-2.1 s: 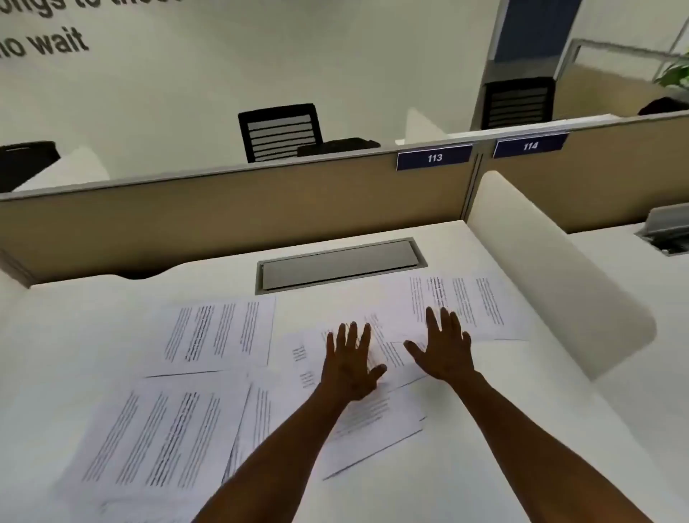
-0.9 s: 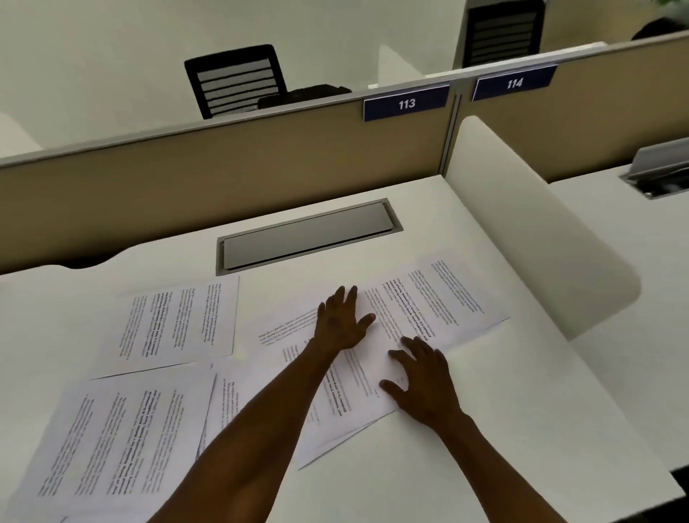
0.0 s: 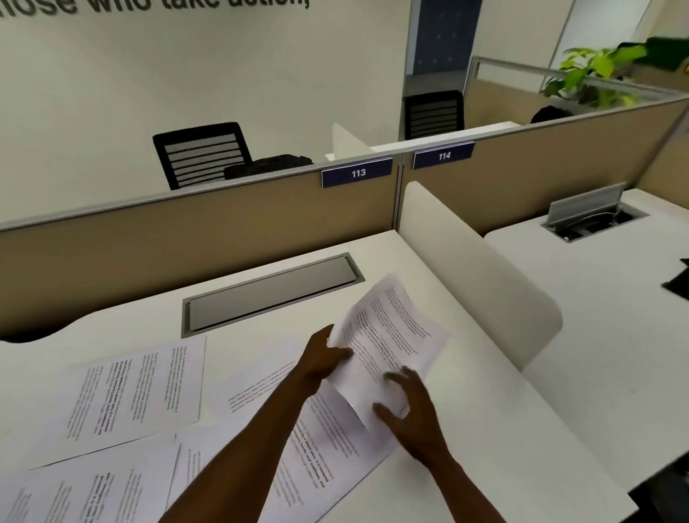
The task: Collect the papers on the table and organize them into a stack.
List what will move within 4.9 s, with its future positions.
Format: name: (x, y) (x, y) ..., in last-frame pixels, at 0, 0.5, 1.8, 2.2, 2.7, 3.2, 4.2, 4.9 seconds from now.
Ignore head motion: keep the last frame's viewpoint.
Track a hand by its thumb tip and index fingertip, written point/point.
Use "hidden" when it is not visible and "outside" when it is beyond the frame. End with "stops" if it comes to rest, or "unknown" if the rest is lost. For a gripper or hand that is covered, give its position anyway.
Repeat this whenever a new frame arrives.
stack of printed papers: (385, 343) (404, 372) (357, 452) (377, 439) (328, 445) (306, 450) (349, 415) (343, 450)
left hand: (351, 353)/(349, 335) (347, 374)/(334, 366) (326, 432)/(310, 406) (332, 447)/(331, 408) (293, 484)/(273, 466) (284, 469)/(244, 457) (291, 491)/(251, 459) (315, 458)/(268, 431)
right hand: (372, 405)/(386, 374) (424, 386)/(431, 365) (384, 477)/(398, 445) (404, 448)/(415, 419) (345, 422)/(345, 396) (325, 413)/(342, 377) (377, 405)/(376, 379) (366, 429)/(380, 413)

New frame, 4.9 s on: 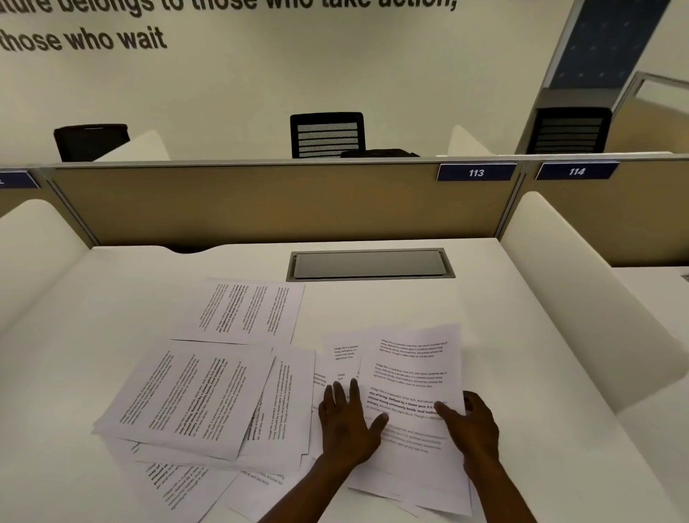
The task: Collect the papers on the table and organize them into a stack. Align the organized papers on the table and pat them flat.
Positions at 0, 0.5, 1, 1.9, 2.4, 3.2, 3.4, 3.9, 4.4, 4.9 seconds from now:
stack of printed papers: (411, 412) (414, 405) (408, 392) (408, 405) (295, 370) (204, 392) (200, 391) (199, 387) (156, 423) (169, 431)
left hand: (384, 410)/(348, 375) (387, 407)/(352, 368) (379, 368)/(336, 360) (373, 411)/(367, 371) (267, 402)/(253, 394) (192, 403)/(178, 411) (184, 401)/(163, 407) (173, 409)/(155, 395) (124, 442)/(114, 422) (130, 472)/(121, 453)
right hand: (436, 404)/(451, 397) (441, 395)/(442, 381) (441, 378)/(453, 360) (435, 407)/(439, 383) (312, 353)/(314, 326) (221, 355)/(222, 343) (214, 350)/(221, 339) (211, 364)/(216, 349) (257, 312)/(275, 290) (264, 310)/(288, 277)

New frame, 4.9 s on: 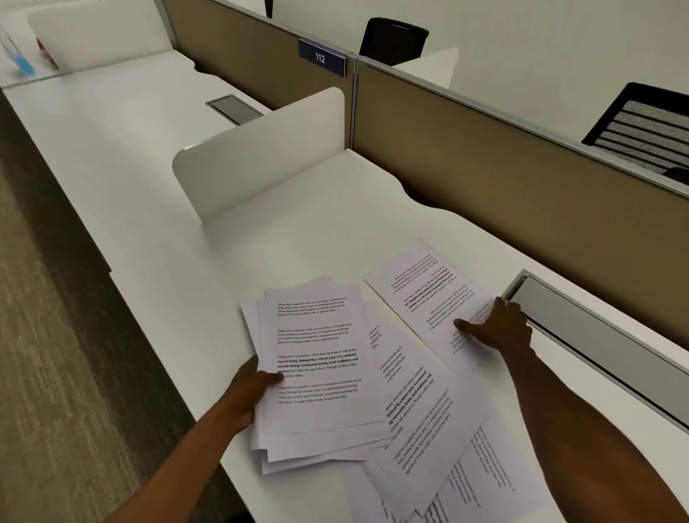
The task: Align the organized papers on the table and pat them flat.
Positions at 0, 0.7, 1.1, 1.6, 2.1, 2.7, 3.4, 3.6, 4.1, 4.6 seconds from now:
stack of printed papers: (320, 370) (318, 370) (322, 369) (321, 371) (293, 387) (276, 370) (247, 364) (250, 365) (245, 365) (263, 357)
printed paper sheet: (433, 299) (419, 303) (424, 299) (425, 267) (351, 372) hidden hidden hidden hidden hidden
printed paper sheet: (420, 415) (420, 415) (420, 415) (420, 415) (420, 415) (371, 399) (387, 404) (390, 398) (313, 331) hidden
left hand: (282, 382)/(282, 357) (284, 380)/(283, 356) (286, 378)/(285, 355) (290, 355)/(270, 320) (287, 334)/(306, 351) (241, 366)/(233, 335) (212, 371)/(184, 332) (213, 370)/(183, 330) (225, 342)/(228, 338) (228, 360)/(198, 322)
right hand: (454, 322)/(500, 302) (466, 309)/(467, 290) (469, 310)/(466, 294) (451, 227)/(418, 226) (337, 300)/(322, 300) (353, 332)/(379, 312) (400, 356)/(411, 349) (414, 339)/(418, 336) (361, 302)/(366, 292) (306, 312)/(319, 298)

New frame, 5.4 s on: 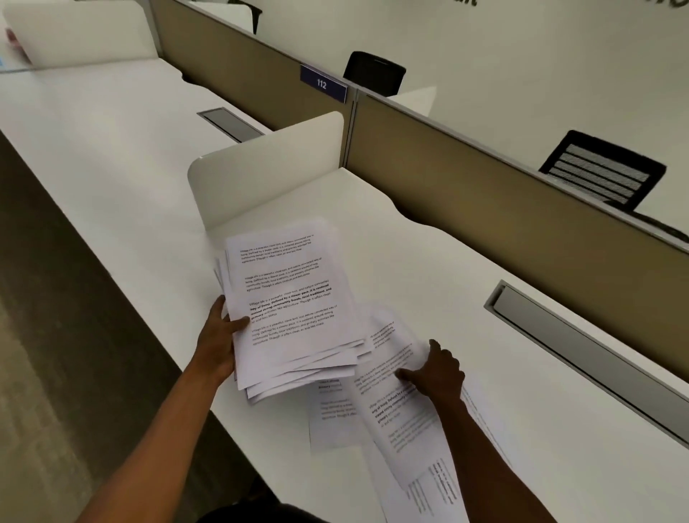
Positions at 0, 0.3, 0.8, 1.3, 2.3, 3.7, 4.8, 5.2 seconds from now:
stack of printed papers: (293, 307) (284, 288) (295, 298) (320, 315) (410, 412) (371, 373) (379, 390) (394, 366)
printed paper sheet: (396, 397) (384, 370) (349, 372) (407, 352) hidden hidden hidden hidden
printed paper sheet: (433, 480) (433, 480) (433, 480) (433, 480) (433, 480) (524, 453) hidden hidden
left hand: (254, 320)/(243, 294) (245, 309)/(243, 288) (254, 317)/(252, 294) (278, 319)/(279, 293) (383, 358)/(390, 351) (348, 350)/(353, 326) (370, 357)/(367, 340) (387, 336)/(395, 321)
right hand: (396, 371)/(433, 343) (399, 343)/(414, 339) (352, 355)/(389, 336) (426, 347)/(436, 339) (441, 418)/(482, 416) (526, 462)/(552, 456) (432, 367)/(450, 362) (460, 364)/(460, 359)

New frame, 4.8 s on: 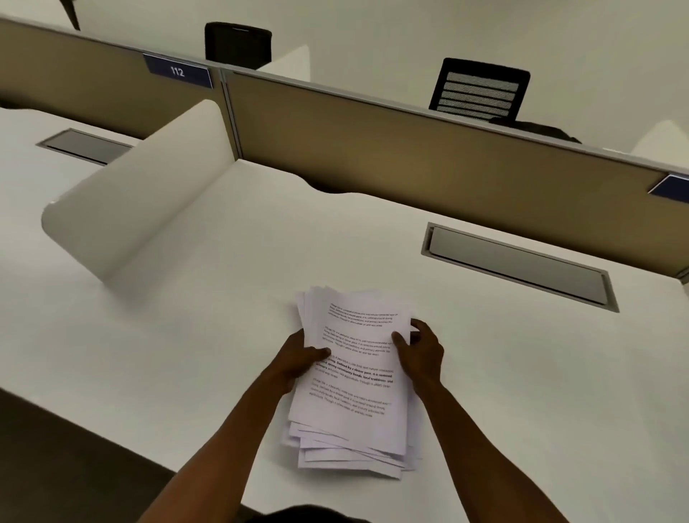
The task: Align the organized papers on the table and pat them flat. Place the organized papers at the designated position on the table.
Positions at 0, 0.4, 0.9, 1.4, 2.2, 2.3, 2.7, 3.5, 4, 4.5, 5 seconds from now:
stack of printed papers: (353, 377) (357, 352) (388, 309) (391, 311) (390, 323) (396, 319) (391, 322) (385, 339) (384, 357) stops
left hand: (333, 351)/(325, 334) (341, 327)/(344, 308) (343, 303)/(346, 279) (359, 315)/(351, 293) (356, 329)/(351, 308) (359, 338)/(354, 320) (355, 348)/(348, 326) (320, 310)/(317, 299) (328, 339)/(322, 321) (329, 326)/(327, 310) (328, 347)/(321, 331)
right hand: (394, 334)/(408, 322) (415, 324)/(415, 317) (427, 315)/(432, 294) (414, 329)/(426, 313) (406, 353)/(415, 334) (408, 359)/(417, 344) (408, 365)/(415, 356) (476, 374)/(460, 335) (433, 375)/(440, 352) (440, 363)/(449, 354) (431, 373)/(442, 354)

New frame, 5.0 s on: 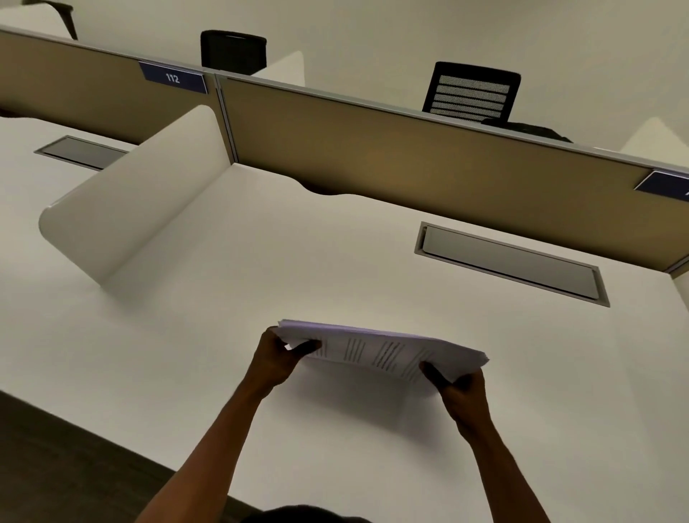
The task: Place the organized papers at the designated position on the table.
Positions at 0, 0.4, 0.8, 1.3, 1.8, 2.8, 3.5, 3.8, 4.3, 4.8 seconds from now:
stack of printed papers: (379, 349) (385, 342) (386, 339) (396, 325) (378, 305) (383, 326) (361, 323) (363, 328) (366, 347) (367, 344)
left hand: (320, 343)/(313, 328) (325, 337)/(322, 323) (323, 341)/(321, 328) (349, 301)/(338, 232) (337, 286)/(339, 278) (345, 326)/(347, 314) (337, 285)/(339, 262) (310, 289)/(310, 288) (315, 344)/(313, 329) (315, 346)/(313, 335)
right hand: (421, 366)/(433, 347) (421, 362)/(433, 345) (423, 371)/(433, 350) (442, 338)/(443, 331) (498, 337)/(456, 267) (404, 352)/(407, 337) (404, 334)/(398, 334) (456, 343)/(443, 308) (408, 371)/(416, 351) (409, 372)/(418, 355)

